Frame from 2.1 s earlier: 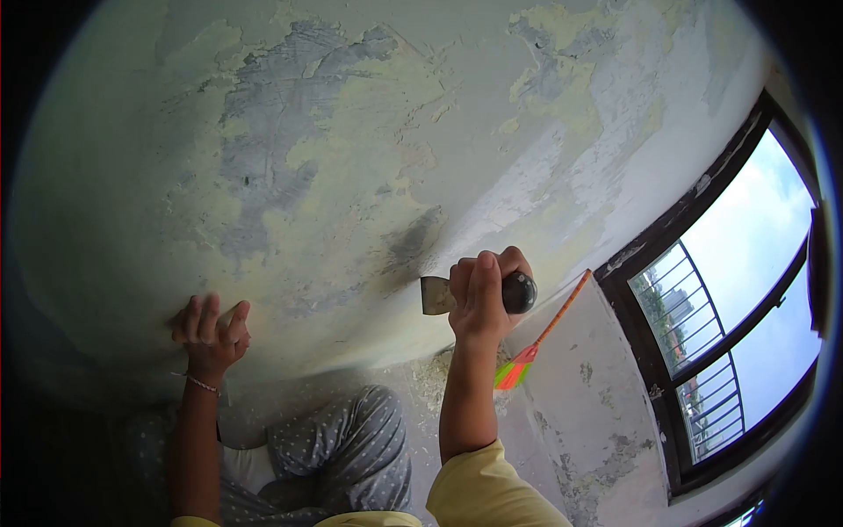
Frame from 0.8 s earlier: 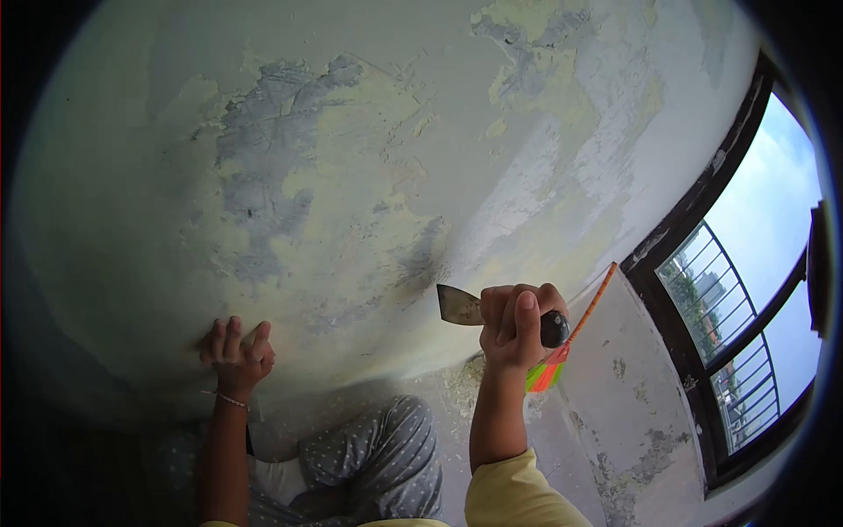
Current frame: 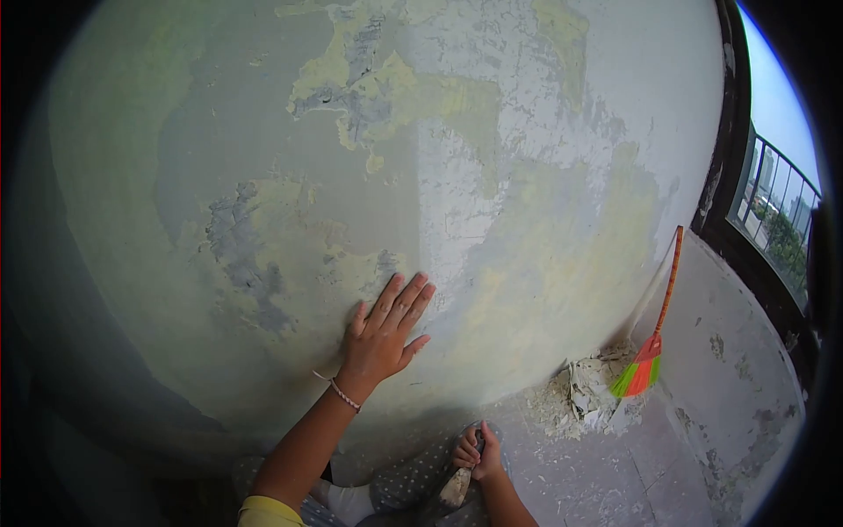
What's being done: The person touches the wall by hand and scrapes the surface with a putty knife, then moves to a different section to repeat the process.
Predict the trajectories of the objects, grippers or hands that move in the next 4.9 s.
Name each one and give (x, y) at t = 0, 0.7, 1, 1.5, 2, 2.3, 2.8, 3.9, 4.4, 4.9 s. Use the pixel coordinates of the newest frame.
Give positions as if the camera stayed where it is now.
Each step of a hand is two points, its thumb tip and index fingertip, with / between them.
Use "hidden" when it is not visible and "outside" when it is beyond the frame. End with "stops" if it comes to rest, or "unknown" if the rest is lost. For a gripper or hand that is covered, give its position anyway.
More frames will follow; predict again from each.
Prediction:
metal putty knife with dark handle: (466, 469) (465, 463) (461, 463) (517, 406) (498, 329) (510, 331) (511, 323) (450, 316) (500, 334) (485, 321)
left hand: (426, 332)/(430, 288) (418, 331)/(433, 299) (412, 339)/(426, 306) (310, 364)/(309, 338) (281, 385)/(282, 366) stops
right hand: (484, 421)/(479, 444) (479, 420)/(474, 437) (476, 419)/(466, 431) (587, 385)/(565, 407) (589, 335)/(551, 347) (601, 339)/(566, 353) (589, 320)/(562, 342) (521, 295)/(501, 322) (584, 336)/(553, 351) (559, 317)/(537, 334)

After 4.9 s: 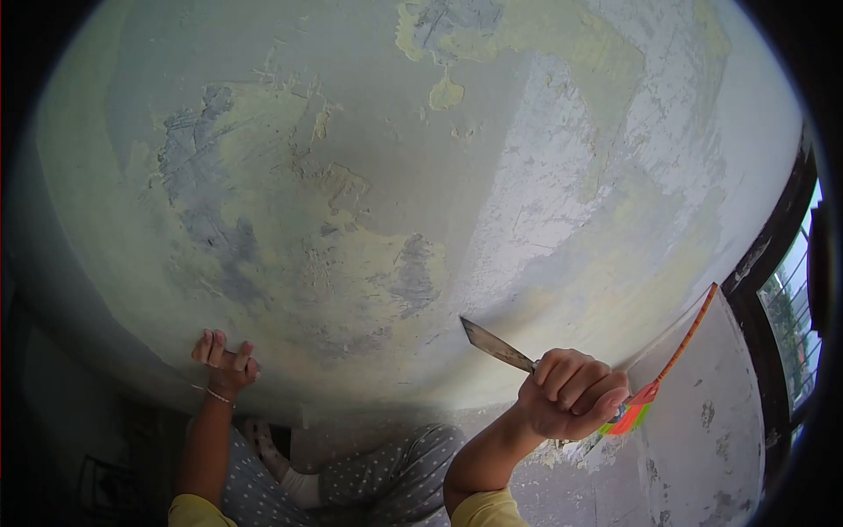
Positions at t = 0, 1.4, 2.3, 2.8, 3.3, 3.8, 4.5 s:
metal putty knife with dark handle: (532, 368) (574, 392) (518, 370) (562, 392) (524, 358) (549, 396) (557, 385)
right hand: (629, 395)/(590, 403) (678, 448)/(629, 442) (614, 402)/(575, 411) (656, 437)/(611, 435) (620, 366)/(585, 385) (651, 444)/(602, 444) (661, 432)/(613, 432)

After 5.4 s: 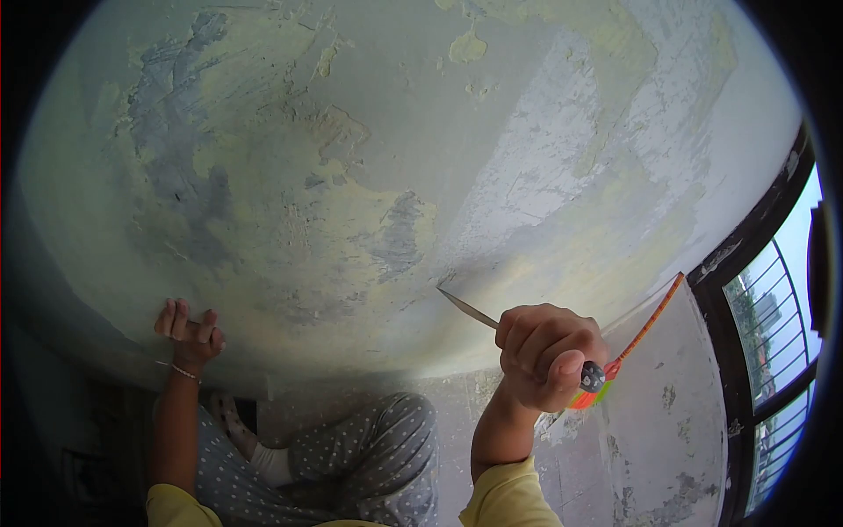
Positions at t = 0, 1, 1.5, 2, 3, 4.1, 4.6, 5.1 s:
metal putty knife with dark handle: (502, 328) (445, 327) (519, 339) (455, 321) (462, 334) (417, 315) (472, 322) (468, 327)
right hand: (590, 359)/(555, 372) (481, 334)/(487, 350) (606, 453)/(585, 413) (526, 448)/(529, 396) (506, 428)/(521, 400) (421, 364)/(468, 357) (500, 425)/(523, 389) (510, 424)/(524, 396)

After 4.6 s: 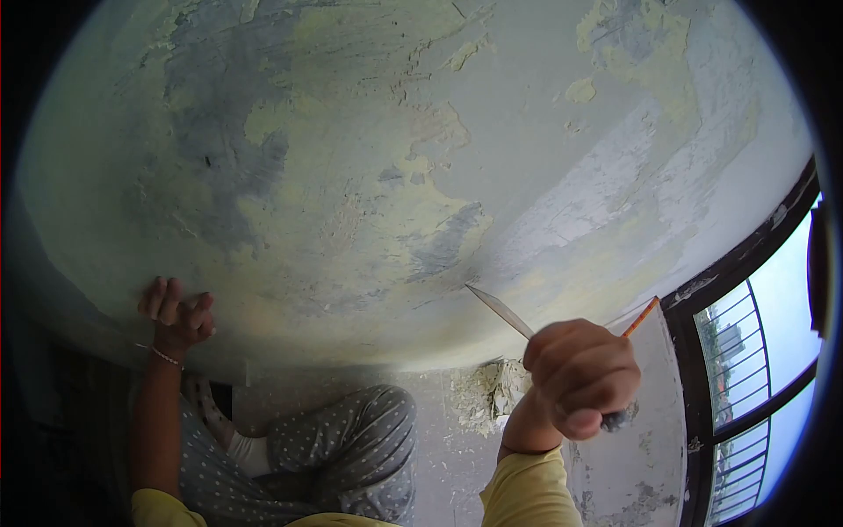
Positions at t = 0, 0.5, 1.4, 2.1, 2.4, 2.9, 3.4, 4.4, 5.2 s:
metal putty knife with dark handle: (532, 337) (524, 341) (493, 357) (550, 377) (546, 361) (523, 335) (530, 345) (487, 350) (508, 345)
right hand: (569, 428)/(564, 397) (573, 426)/(561, 402) (529, 426)/(527, 412) (607, 489)/(584, 443) (621, 435)/(589, 416) (594, 358)/(564, 368) (611, 378)/(577, 388) (533, 414)/(532, 399) (562, 410)/(551, 397)

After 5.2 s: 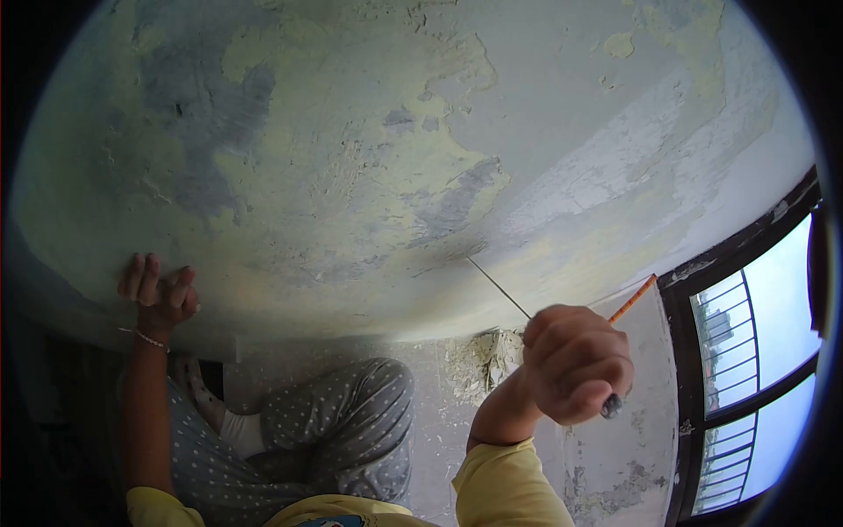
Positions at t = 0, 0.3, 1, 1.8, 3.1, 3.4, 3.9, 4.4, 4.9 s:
metal putty knife with dark handle: (531, 320) (546, 336) (498, 321) (542, 338) (552, 346) (578, 347) (507, 305) (532, 313) (507, 319)
right hand: (594, 395)/(573, 378) (608, 428)/(584, 404) (570, 374)/(540, 366) (626, 417)/(583, 401) (637, 447)/(599, 420) (662, 427)/(616, 407) (578, 340)/(558, 342) (589, 366)/(565, 368) (551, 396)/(539, 381)

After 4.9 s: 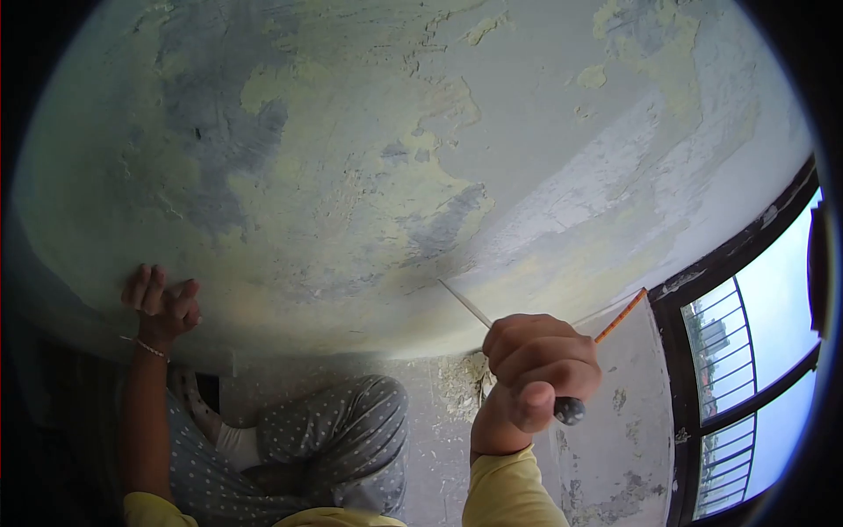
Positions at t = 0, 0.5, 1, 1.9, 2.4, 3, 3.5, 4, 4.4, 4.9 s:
metal putty knife with dark handle: (493, 328) (464, 315) (531, 365) (513, 346) (512, 339) (523, 357) (525, 350) (514, 340) (514, 341) (525, 353)
right hand: (533, 395)/(525, 385) (483, 319)/(493, 341) (607, 429)/(563, 405) (578, 391)/(543, 386) (576, 379)/(538, 379) (588, 395)/(553, 399) (590, 386)/(554, 390) (577, 373)/(539, 378) (581, 370)/(546, 376) (589, 389)/(555, 391)

